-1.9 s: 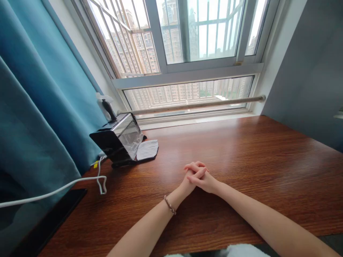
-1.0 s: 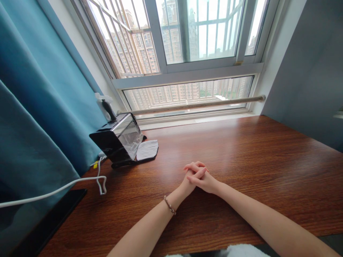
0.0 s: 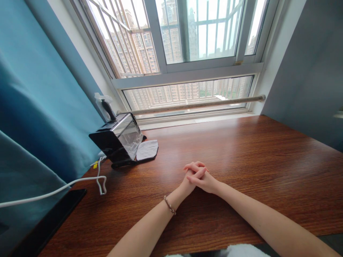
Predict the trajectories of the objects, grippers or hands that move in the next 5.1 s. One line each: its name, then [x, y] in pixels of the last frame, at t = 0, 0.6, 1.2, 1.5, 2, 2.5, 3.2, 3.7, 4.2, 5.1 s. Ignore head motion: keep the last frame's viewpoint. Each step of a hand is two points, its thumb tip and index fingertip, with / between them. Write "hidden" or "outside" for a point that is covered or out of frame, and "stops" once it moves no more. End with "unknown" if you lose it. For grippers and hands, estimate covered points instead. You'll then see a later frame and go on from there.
left hand: [196, 172]/[190, 161] [196, 175]/[191, 166] [206, 164]/[204, 163] [206, 161]/[207, 162] [205, 162]/[205, 162] [208, 162]/[207, 163] [205, 164]/[203, 162] [204, 164]/[205, 167] [205, 165]/[205, 168] [203, 170]/[205, 169]

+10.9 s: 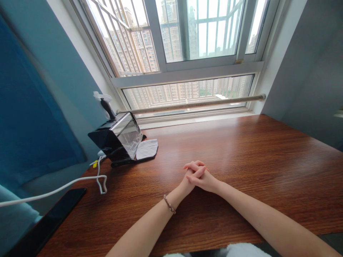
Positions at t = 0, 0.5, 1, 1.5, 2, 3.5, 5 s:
left hand: [206, 168]/[207, 167] [205, 168]/[204, 168] [204, 170]/[204, 169] [204, 169]/[205, 169] [205, 169]/[206, 168] [204, 167]/[205, 167] [212, 162]/[210, 162]

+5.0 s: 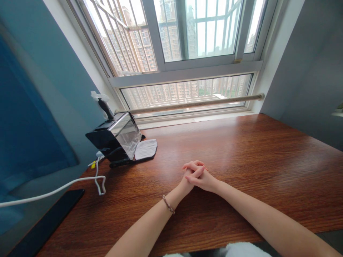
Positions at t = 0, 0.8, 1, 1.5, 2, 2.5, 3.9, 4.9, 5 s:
left hand: [211, 162]/[209, 162] [210, 161]/[208, 163] [204, 162]/[204, 167] [205, 166]/[204, 169] [204, 169]/[204, 169] [202, 169]/[204, 169] [206, 168]/[205, 169] stops

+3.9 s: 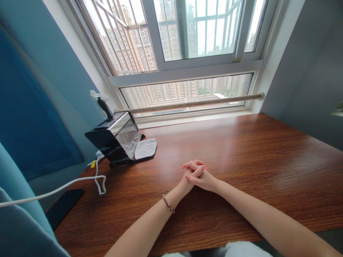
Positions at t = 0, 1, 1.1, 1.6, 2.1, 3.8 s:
left hand: [206, 167]/[205, 168] [207, 167]/[207, 165] [206, 167]/[207, 167] [202, 168]/[204, 169] [203, 163]/[202, 158] [202, 165]/[202, 157]

